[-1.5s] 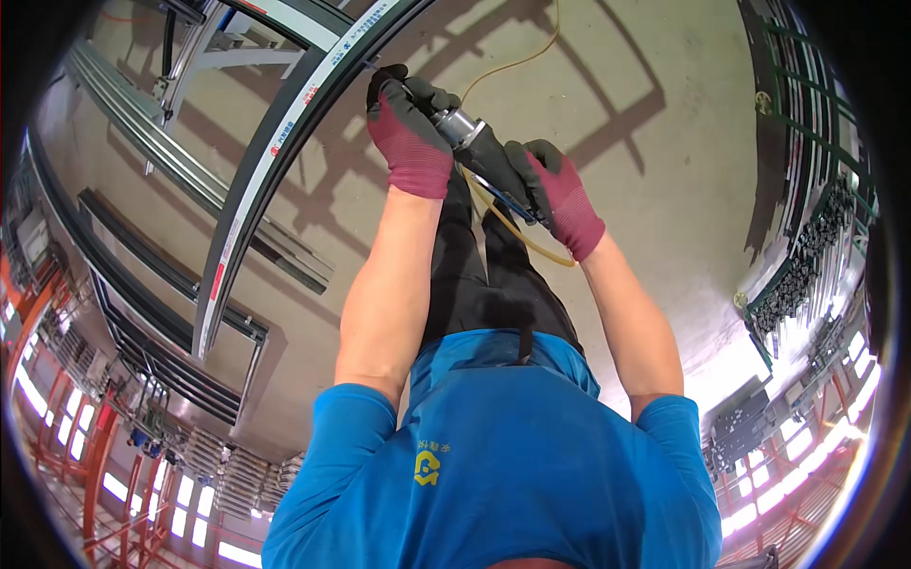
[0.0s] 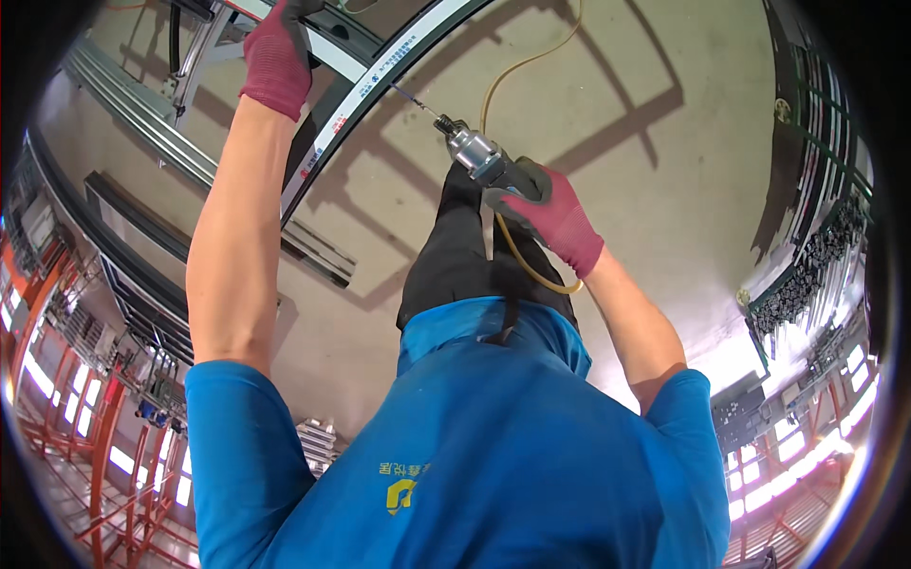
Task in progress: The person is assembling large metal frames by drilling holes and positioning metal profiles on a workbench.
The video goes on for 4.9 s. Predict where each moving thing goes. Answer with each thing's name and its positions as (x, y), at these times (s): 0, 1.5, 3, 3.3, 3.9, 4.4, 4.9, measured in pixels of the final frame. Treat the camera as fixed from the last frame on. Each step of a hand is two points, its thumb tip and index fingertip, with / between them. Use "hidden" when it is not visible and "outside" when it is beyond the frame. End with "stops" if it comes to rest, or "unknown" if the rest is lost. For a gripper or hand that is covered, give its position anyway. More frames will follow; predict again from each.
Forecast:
pneumatic drill with yellow hose: (484, 156) (560, 39) hidden hidden hidden hidden hidden
short dark metal strip: hidden hidden hidden hidden hidden (208, 225) outside
left hand: (294, 1)/(302, 5) outside (346, 101)/(338, 97) (357, 120)/(360, 124) (340, 120)/(347, 118) (272, 123)/(272, 119) unknown
right hand: (497, 200)/(512, 191) (572, 48)/(562, 64) unknown

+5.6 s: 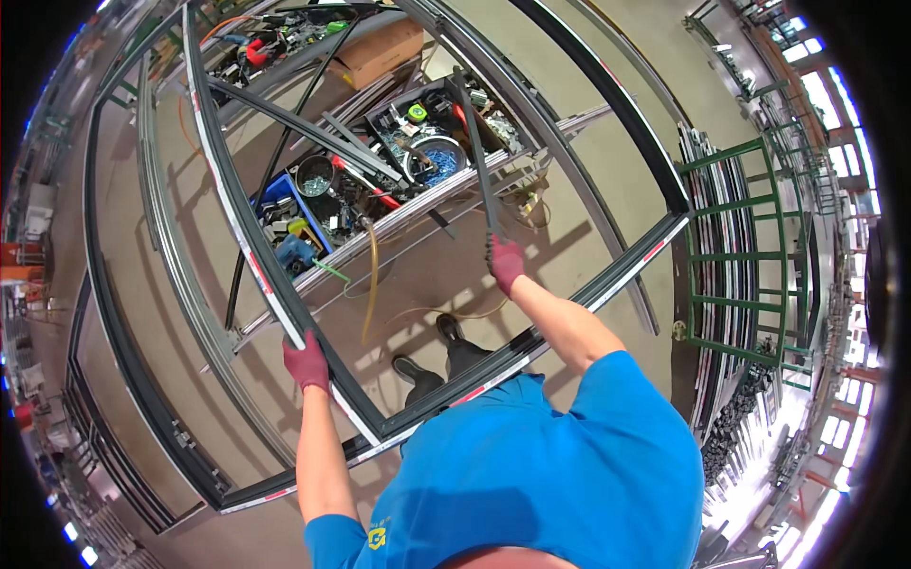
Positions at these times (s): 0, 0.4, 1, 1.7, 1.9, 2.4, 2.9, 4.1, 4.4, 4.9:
short dark metal strip: (477, 156) (453, 143) (440, 156) stops
left hand: (309, 331)/(292, 332) (307, 345)/(292, 344) (315, 334)/(299, 333) (324, 322)/(303, 327) (324, 312)/(302, 318) (326, 300)/(309, 306) (327, 303)/(307, 308) (323, 315)/(302, 319) (318, 315)/(299, 318) (303, 310)/(292, 314)
right hand: (489, 234)/(487, 249) (436, 183)/(436, 197) (427, 187)/(429, 195) (459, 356)/(456, 336) (473, 368)/(470, 348) (471, 360)/(472, 339) (471, 362)/(472, 343) (467, 373)/(469, 352) (461, 373)/(465, 355) (454, 368)/(456, 348)

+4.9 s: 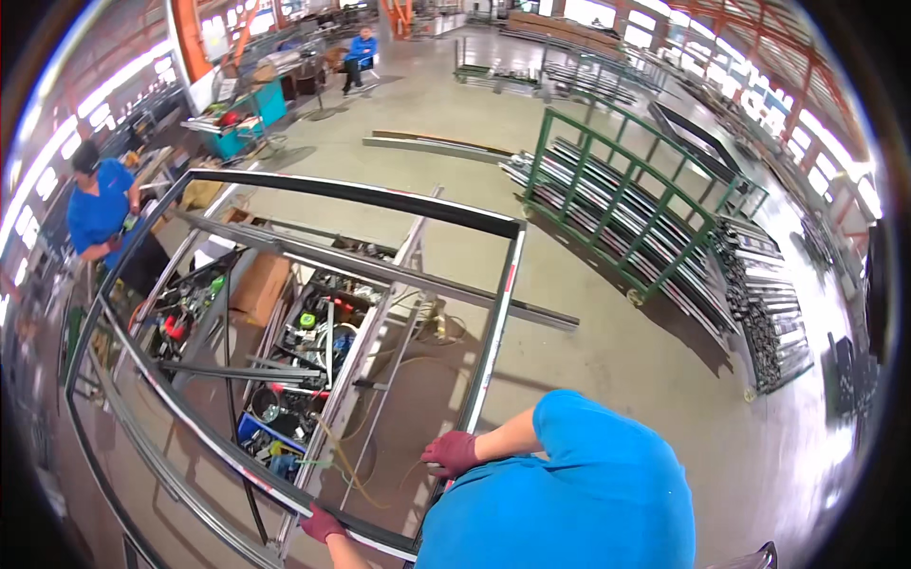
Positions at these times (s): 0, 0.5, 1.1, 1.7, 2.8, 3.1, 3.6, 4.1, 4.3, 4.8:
left hand: (310, 506)/(306, 514) (315, 501)/(306, 512) (322, 495)/(310, 510) stops
right hand: (435, 473)/(427, 460) (439, 470)/(433, 458) (442, 467)/(436, 454) stops

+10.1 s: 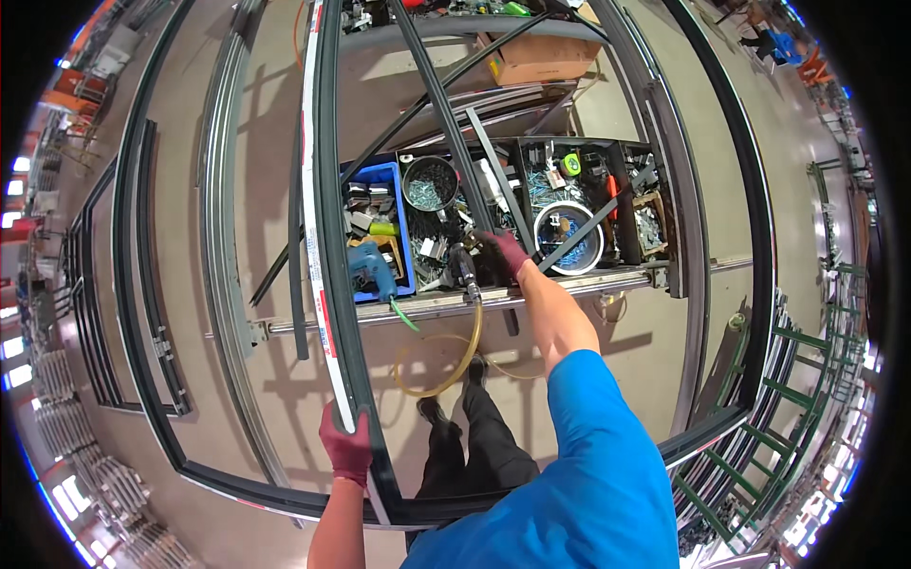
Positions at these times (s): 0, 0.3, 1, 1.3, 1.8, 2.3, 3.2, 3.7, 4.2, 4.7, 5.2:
long dark metal strip: (444, 117) (457, 122) (449, 138) (454, 137) (461, 138) (459, 139) (457, 137) (430, 100) (419, 102) (386, 302) (186, 509)
left hand: (361, 411)/(351, 406) (363, 410)/(353, 404) (365, 416)/(351, 403) (365, 416)/(350, 403) (363, 414)/(351, 409) (362, 414)/(350, 409) (369, 416)/(346, 401) (365, 415)/(351, 403) (369, 411)/(351, 399) (375, 396)/(338, 382) (343, 401)/(353, 389)
right hand: (477, 240)/(482, 231) (484, 244)/(481, 233) (480, 218)/(475, 230) (477, 221)/(477, 227) (494, 212)/(495, 214) (479, 221)/(488, 216) (482, 223)/(500, 206) (476, 196)/(480, 175) (464, 204)/(473, 173) (493, 366)/(500, 333) (359, 489)/(362, 474)

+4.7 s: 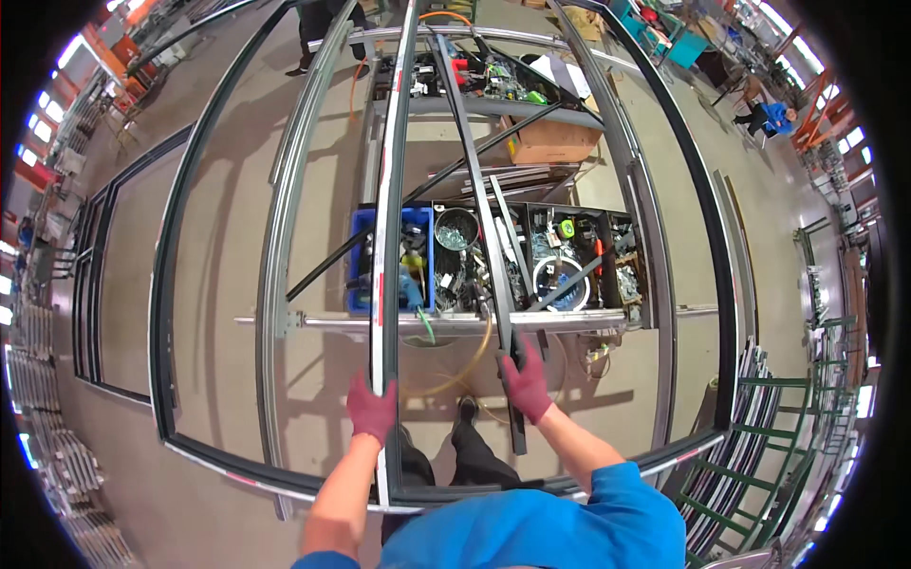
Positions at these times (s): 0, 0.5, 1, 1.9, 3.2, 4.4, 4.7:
long dark metal strip: (484, 220) (368, 256) (341, 290) (380, 215) (387, 220) stops
left hand: (396, 384)/(364, 369) (389, 353)/(395, 351) (365, 365)/(360, 351) (391, 355)/(380, 350) (409, 371)/(384, 357) (410, 430)/(387, 419) (412, 435)/(390, 427)
right hand: (500, 356)/(507, 333) (375, 452)/(389, 424) (351, 464)/(360, 431) (370, 321)/(364, 294) (382, 338)/(383, 320) (382, 156)/(417, 137) (384, 146)/(408, 140)

